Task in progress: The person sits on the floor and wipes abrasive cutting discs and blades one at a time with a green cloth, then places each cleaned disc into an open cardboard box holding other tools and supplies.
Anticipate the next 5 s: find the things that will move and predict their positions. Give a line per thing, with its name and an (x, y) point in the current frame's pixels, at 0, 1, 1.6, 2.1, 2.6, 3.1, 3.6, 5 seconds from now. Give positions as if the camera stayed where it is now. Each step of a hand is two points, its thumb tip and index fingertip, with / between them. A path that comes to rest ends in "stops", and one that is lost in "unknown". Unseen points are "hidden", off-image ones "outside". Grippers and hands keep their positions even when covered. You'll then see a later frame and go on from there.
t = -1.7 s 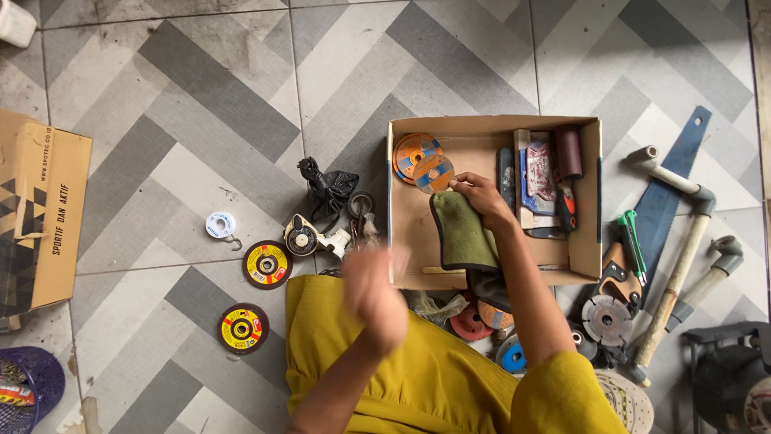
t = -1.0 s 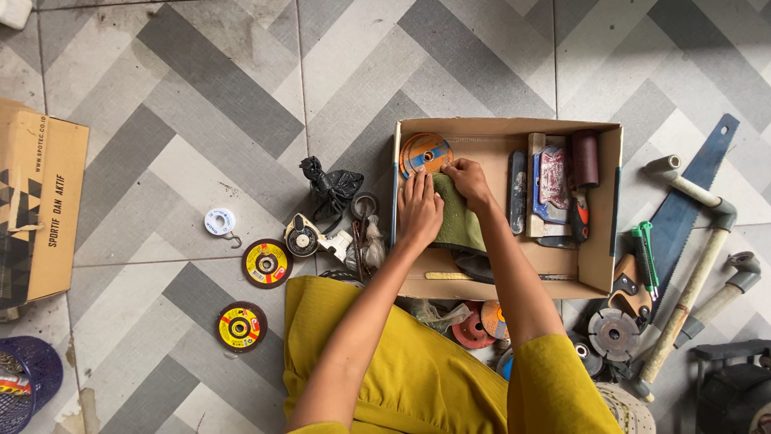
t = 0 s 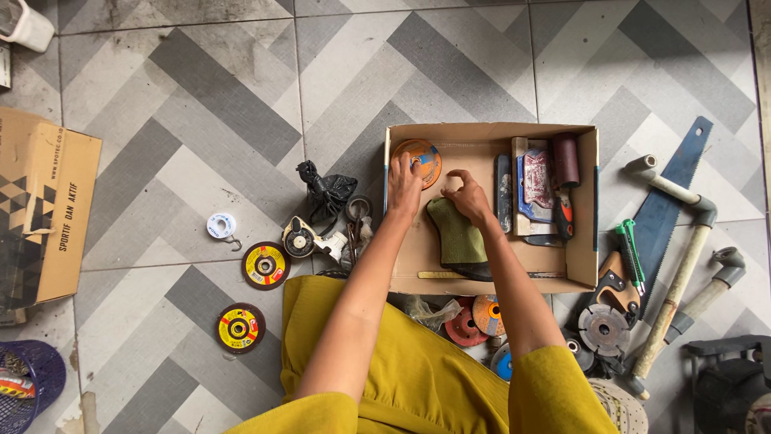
green cloth: (459, 237) (453, 243) (553, 285) (580, 319) (574, 305) (576, 331) (527, 424) (520, 413)
large orange cutting disc with black back: (492, 313) (492, 313) (492, 313) (492, 313) (497, 296) (521, 324) (520, 382) (526, 390)
left hand: (414, 184)/(412, 162) (426, 188)/(409, 163) (450, 217)/(445, 197) (480, 312)/(482, 299) (483, 290)/(467, 275) (493, 303)/(492, 295) (471, 332)/(511, 335) (495, 341)/(529, 336)
right hand: (442, 190)/(452, 174) (430, 200)/(441, 170) (572, 233)/(571, 217) (597, 298)/(608, 294) (560, 321)/(583, 293) (588, 332)/(595, 320) (541, 412)/(544, 383) (530, 388)/(545, 360)

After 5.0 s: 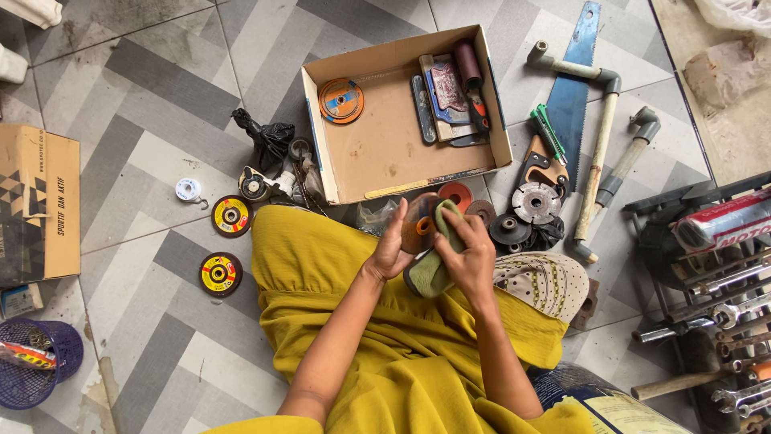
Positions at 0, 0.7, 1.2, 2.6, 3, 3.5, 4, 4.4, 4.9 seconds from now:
green cloth: (434, 259) (447, 268) (456, 256) (449, 256) (466, 248) (439, 296) (459, 257) (453, 248) (428, 259)
large orange cutting disc with black back: (423, 225) (413, 218) (416, 223) (418, 220) (419, 220) (424, 223) (403, 215) (405, 215) (417, 225)
left hand: (399, 201)/(435, 199) (383, 192)/(429, 193) (392, 197)/(429, 202) (390, 192)/(433, 196) (388, 194)/(419, 182) (375, 194)/(423, 186) (363, 189)/(407, 175) (365, 190)/(409, 178) (382, 203)/(433, 197)
right hand: (437, 235)/(445, 208) (447, 250)/(449, 229) (460, 239)/(461, 215) (449, 240)/(452, 219) (434, 249)/(440, 226) (443, 248)/(433, 248) (462, 240)/(481, 209) (433, 252)/(423, 233) (419, 255)/(409, 231)

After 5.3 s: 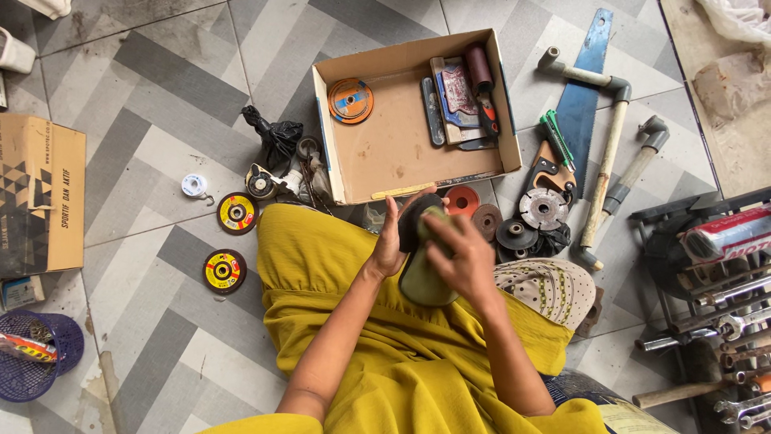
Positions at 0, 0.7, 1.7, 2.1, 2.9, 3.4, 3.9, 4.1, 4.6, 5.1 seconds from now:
green cloth: (428, 265) (486, 238) (432, 212) (423, 197) (421, 187) (395, 183) (393, 183) (393, 184) (396, 184) (435, 172)
small orange and blue cutting disc: (349, 100) (349, 100) (349, 100) (349, 100) (362, 100) (364, 103) (366, 109) (365, 110) (365, 116) (359, 111)
stack of orange cutting discs: (351, 102) (351, 102) (351, 102) (351, 102) (361, 105) (362, 106) (365, 110) (364, 112) stops
large orange cutting disc with black back: (420, 221) (389, 208) (384, 157) (403, 136) (410, 123) (379, 125) (373, 122) (371, 121) hidden hidden
left hand: (384, 196)/(435, 188) (378, 200)/(398, 190) (379, 177)/(389, 160) (369, 145)/(370, 131) (377, 129)/(363, 120) (378, 139)/(365, 131) (379, 137)/(367, 126) (381, 146)/(367, 131) (378, 147)/(365, 124) (380, 148)/(373, 138)
right hand: (431, 246)/(427, 216) (495, 218)/(503, 194) (415, 166)/(412, 173) (419, 149)/(418, 155) (422, 135)/(418, 139) (388, 137)/(392, 145) (377, 142)/(393, 139) (376, 148)/(393, 133) (375, 149)/(387, 132) (426, 130)/(424, 117)

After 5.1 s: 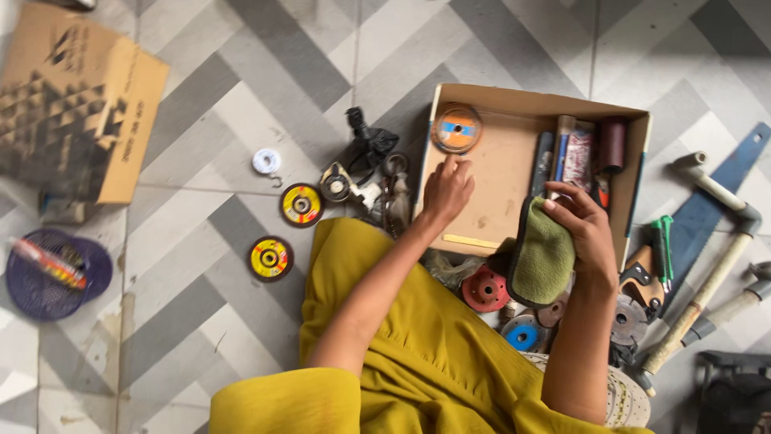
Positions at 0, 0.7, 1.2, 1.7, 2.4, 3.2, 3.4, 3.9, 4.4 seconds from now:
green cloth: (538, 253) (394, 269) (366, 268) (366, 275) (529, 386) (543, 404) (573, 401) (565, 409) (552, 407)
yellow-labelled grinding disc with brown back: (301, 204) (301, 208) (315, 208) (283, 226) (467, 320) (516, 333) (510, 329) (500, 329) (521, 333)
left hand: (470, 180)/(466, 166) (332, 214)/(321, 199) (334, 225)/(309, 188) (253, 240)/(275, 207) (432, 301)/(490, 301) (495, 316)/(528, 319) (489, 313)/(525, 310) (484, 327)/(521, 308) (510, 342)/(513, 300)
right hand: (547, 204)/(549, 185) (353, 232)/(360, 215) (329, 225)/(344, 211) (355, 270)/(354, 234) (529, 372)/(552, 342) (537, 402)/(541, 379) (563, 396)/(568, 369) (559, 395)/(578, 371) (566, 393)/(584, 362)

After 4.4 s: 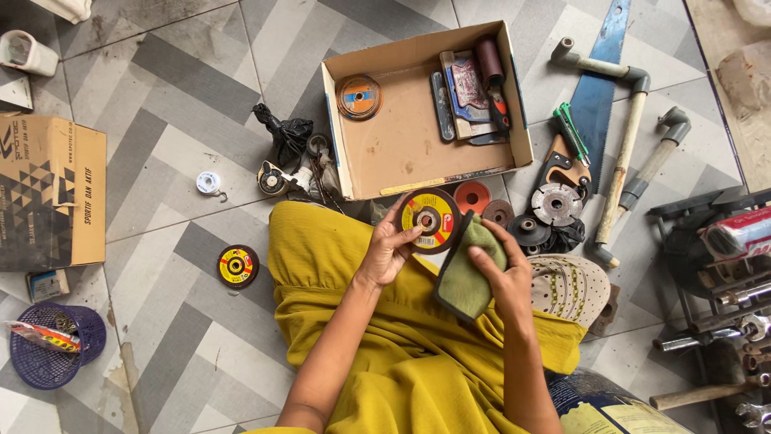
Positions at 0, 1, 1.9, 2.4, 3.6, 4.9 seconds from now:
green cloth: (469, 270) (449, 260) (488, 281) (439, 280) (409, 163) (357, 182)
yellow-labelled grinding disc with brown back: (428, 221) (439, 221) (410, 215) (396, 203) (373, 114) (371, 98)
left hand: (417, 229)/(415, 198) (417, 223)/(433, 211) (384, 209)/(400, 202) (365, 200)/(385, 191) (373, 136)/(370, 133) (335, 146)/(334, 137)
right hand: (472, 250)/(484, 222) (437, 254)/(436, 228) (458, 239)/(475, 243) (419, 218)/(416, 222) (392, 119)/(390, 123) (325, 170)/(328, 137)

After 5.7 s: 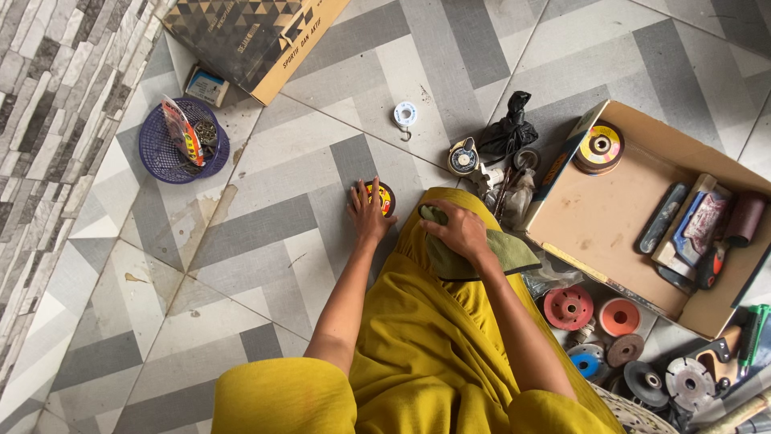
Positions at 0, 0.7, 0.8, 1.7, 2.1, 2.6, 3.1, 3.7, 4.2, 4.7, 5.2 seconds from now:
green cloth: (472, 250) (464, 271) (475, 290) (557, 428) (566, 421) (612, 381) outside outside outside outside (650, 416)
yellow-labelled grinding disc with brown back: (376, 199) (394, 206) (413, 220) (602, 371) (630, 377) (616, 369) (655, 413) outside (659, 433) (657, 432) (684, 410)
left hand: (396, 218)/(374, 177) (356, 193)/(407, 180) (369, 198)/(432, 186) (566, 302)/(590, 297) (586, 298)/(636, 314) (589, 317)/(619, 314) (594, 335)/(650, 348) (627, 389)/(653, 381) (634, 402)/(651, 388) (639, 404)/(654, 389) (641, 362)/(659, 354)
right hand: (421, 226)/(426, 202) (450, 241)/(455, 224) (463, 259)/(467, 241) (586, 371)/(565, 359) (604, 377)/(595, 361) (589, 371)/(631, 357) outside/(653, 429) (648, 406)/(660, 397) (660, 407)/(676, 397) (654, 399)/(672, 398) (614, 385)/(651, 386)

